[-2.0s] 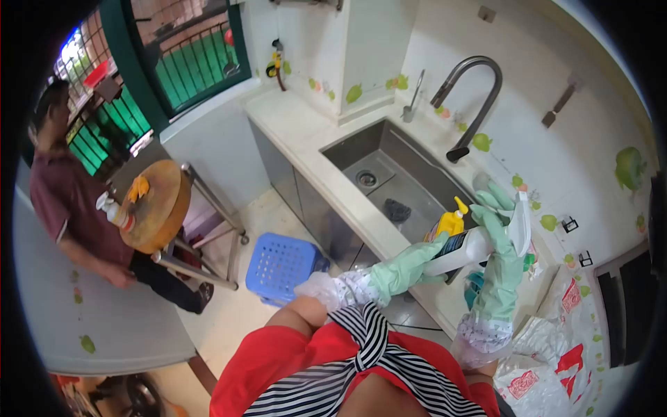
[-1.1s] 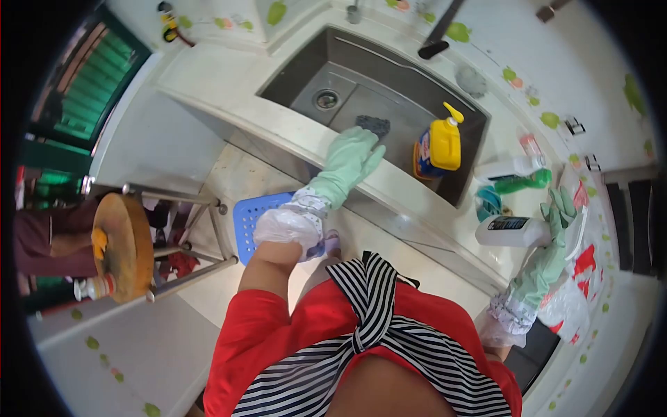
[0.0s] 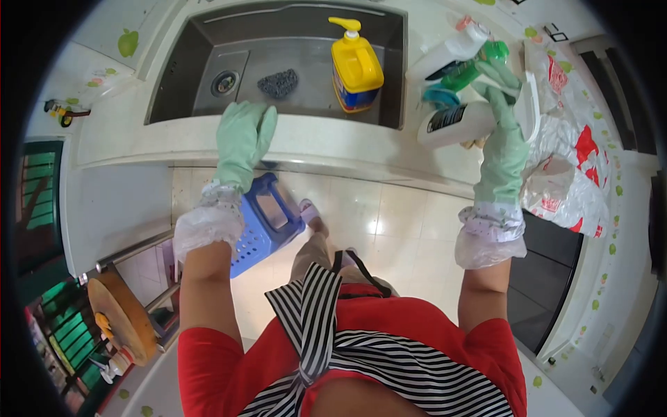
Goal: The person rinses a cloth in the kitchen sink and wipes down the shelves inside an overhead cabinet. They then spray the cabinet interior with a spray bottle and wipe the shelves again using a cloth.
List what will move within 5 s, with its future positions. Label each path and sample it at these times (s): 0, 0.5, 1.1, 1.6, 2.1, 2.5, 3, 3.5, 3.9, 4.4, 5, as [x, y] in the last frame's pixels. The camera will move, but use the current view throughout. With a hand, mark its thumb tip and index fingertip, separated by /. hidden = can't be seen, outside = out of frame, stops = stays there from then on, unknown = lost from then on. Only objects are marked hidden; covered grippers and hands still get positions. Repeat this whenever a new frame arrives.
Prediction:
left hand: [273, 112]/[266, 109] [273, 113]/[265, 112] [270, 111]/[264, 120] [271, 112]/[264, 123] [270, 112]/[264, 122] [270, 111]/[264, 120] [269, 113]/[261, 121] [268, 109]/[252, 109] [266, 111]/[252, 110] [266, 116]/[249, 124] [257, 128]/[253, 98]
right hand: [493, 89]/[497, 66] [443, 138]/[464, 113] [439, 149]/[449, 132] [439, 146]/[447, 133] [438, 146]/[444, 133] [438, 146]/[443, 133] [438, 147]/[441, 136] [449, 148]/[450, 136] [450, 145]/[448, 135] [438, 139]/[442, 131] [424, 162]/[436, 162]

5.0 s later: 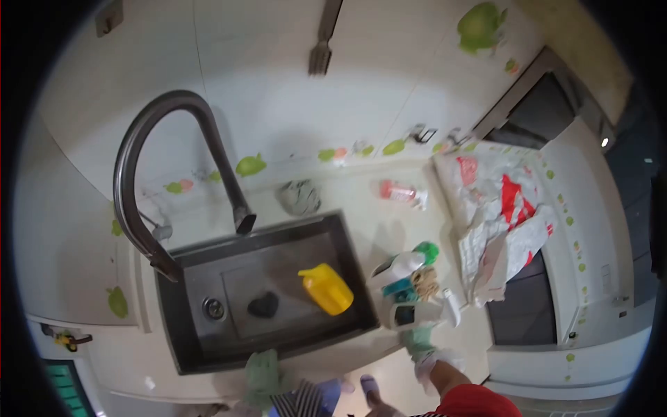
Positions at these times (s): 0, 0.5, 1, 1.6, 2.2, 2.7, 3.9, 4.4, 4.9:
white spray bottle with black label: [419, 314] [419, 314] [419, 314] [419, 314] [419, 314] [419, 314] [402, 375] [367, 392] outside
left hand: [289, 371]/[272, 350] [289, 370]/[275, 350] [289, 369]/[276, 350] [289, 369]/[277, 349] [289, 370]/[276, 349] [289, 369]/[277, 350] [286, 366]/[274, 349] [339, 388]/[352, 370] [333, 375]/[389, 373]
right hand: [400, 327]/[408, 320] [405, 325]/[409, 317] [403, 322]/[407, 316] [402, 322]/[406, 316] [401, 320]/[405, 313] [417, 335]/[427, 325] [396, 374]/[400, 356] [400, 405]/[394, 379] unknown

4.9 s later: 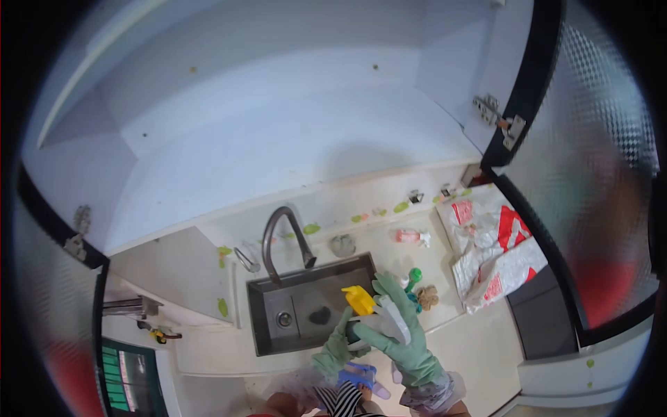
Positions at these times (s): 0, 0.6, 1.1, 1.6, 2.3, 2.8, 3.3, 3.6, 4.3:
white spray bottle with black label: [375, 326] [386, 321] hidden hidden [492, 154] [483, 138] [489, 141] [464, 101] hidden
left hand: [344, 312]/[370, 320] [363, 296]/[402, 309] [243, 226]/[234, 195] [205, 169]/[176, 153] [194, 164]/[179, 164] [199, 167]/[188, 166] [203, 165]/[185, 149] [206, 165]/[187, 151] [202, 170]/[190, 162]
right hand: [363, 330]/[385, 284] [377, 339]/[378, 253] unknown

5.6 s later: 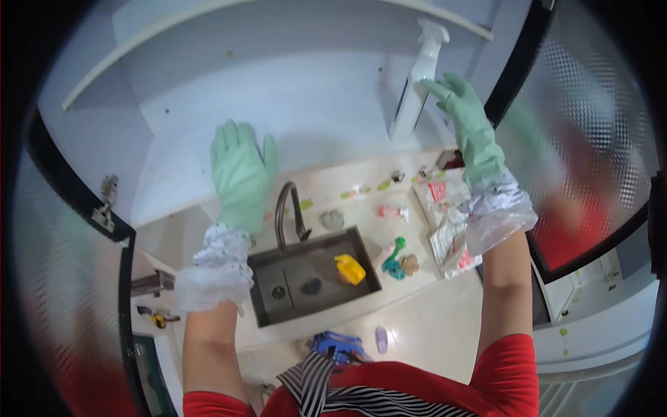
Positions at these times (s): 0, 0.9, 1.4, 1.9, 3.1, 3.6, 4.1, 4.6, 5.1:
grey cloth: [331, 220] [331, 220] [331, 220] [331, 220] [331, 220] [329, 226] [325, 233] [308, 281] [316, 270]
left hand: [267, 138]/[247, 127] [262, 141]/[235, 126] [265, 141]/[238, 125] [249, 183]/[217, 167] [307, 310]/[290, 301] [309, 311]/[294, 302] [307, 309]/[294, 302] [291, 277]/[301, 266] [313, 259]/[313, 253]
right hand: [426, 85]/[446, 77] [421, 126]/[434, 96] [393, 183]/[384, 164] [358, 291]/[361, 291] [336, 245]/[333, 223] [339, 230]/[332, 216] [333, 233]/[330, 228] [318, 285]/[313, 278] [322, 251]/[304, 253]

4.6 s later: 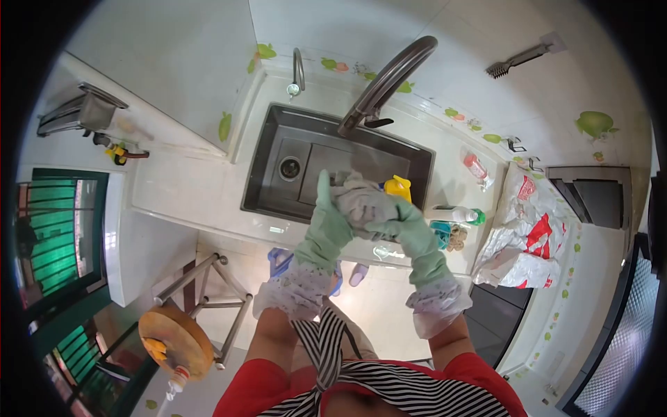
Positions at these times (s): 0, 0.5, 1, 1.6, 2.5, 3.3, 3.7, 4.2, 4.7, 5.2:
grey cloth: [363, 205] [405, 214] [434, 211] [535, 300] hidden hidden hidden hidden [540, 299] [464, 276]
left hand: [340, 182]/[365, 172] [417, 193]/[419, 180] [443, 178]/[417, 133] [528, 265]/[524, 244] unknown
right hand: [377, 224]/[373, 206] [436, 188]/[397, 164] [449, 170]/[427, 159] [497, 338]/[462, 168] unknown

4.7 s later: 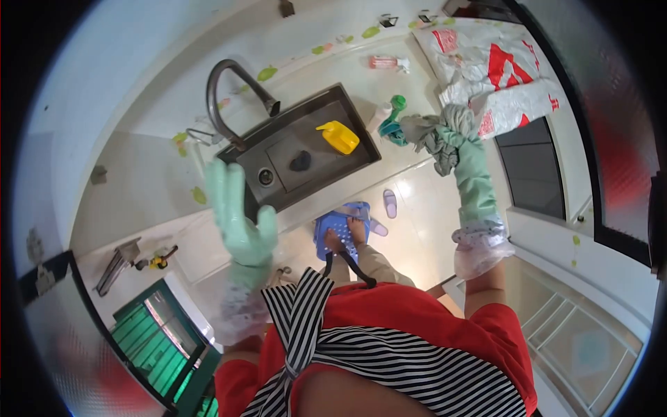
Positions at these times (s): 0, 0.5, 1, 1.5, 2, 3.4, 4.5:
grey cloth: [442, 136] [421, 155] [408, 155] [391, 156] stops
teal cloth: [393, 131] [393, 131] [393, 131] [391, 130] [384, 131] [260, 159] hidden
left hand: [260, 201]/[234, 168] [315, 214]/[306, 201] [318, 216]/[310, 205] [318, 223]/[306, 213] [327, 183]/[330, 181] [244, 150]/[253, 144] [252, 150]/[252, 147]
right hand: [441, 131]/[443, 118] [420, 150]/[424, 147] [409, 150]/[416, 150] [393, 140]/[401, 140] [388, 145]/[385, 144] [256, 138]/[252, 142] [250, 148]/[246, 151]

